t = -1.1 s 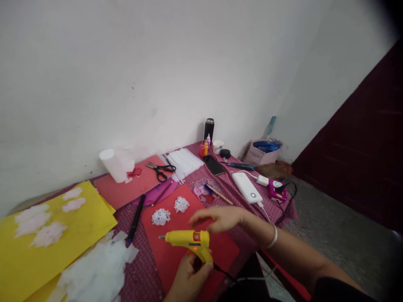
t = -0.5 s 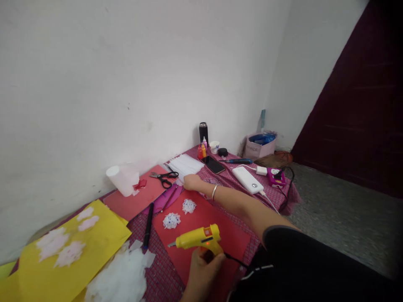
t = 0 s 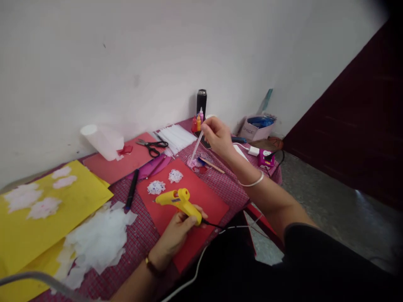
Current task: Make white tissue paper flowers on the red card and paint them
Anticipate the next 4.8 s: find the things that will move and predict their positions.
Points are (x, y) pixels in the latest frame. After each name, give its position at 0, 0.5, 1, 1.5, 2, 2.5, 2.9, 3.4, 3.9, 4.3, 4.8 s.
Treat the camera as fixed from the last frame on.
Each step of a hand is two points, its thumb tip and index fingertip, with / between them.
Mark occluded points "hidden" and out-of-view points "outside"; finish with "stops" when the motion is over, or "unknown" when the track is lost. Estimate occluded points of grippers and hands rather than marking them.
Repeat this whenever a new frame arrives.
yellow hot glue gun: (178, 200) (177, 206) (175, 203) (166, 205) (167, 202) (174, 197) (185, 184) (184, 188) (187, 189) (186, 196) (190, 193)
long translucent glue stick: (200, 138) (218, 149) (219, 165) (197, 164) (192, 165) (200, 166) (207, 157) (210, 158) (231, 167) (232, 169) (235, 168)
left hand: (196, 216)/(201, 211) (193, 221)/(199, 212) (190, 218)/(198, 211) (192, 206)/(192, 207) (190, 202)/(189, 205) (199, 209)/(200, 205) (203, 219)/(208, 221) (215, 238)/(219, 223) stops
right hand: (200, 124)/(201, 129) (205, 159)/(200, 167) (205, 175)/(195, 181) (195, 163)/(193, 172) (190, 166)/(187, 174) (175, 208)/(177, 210) (185, 195)/(184, 192) (186, 200)/(184, 195) (187, 196)/(191, 193) (186, 204)/(187, 196) (190, 199)/(191, 195)

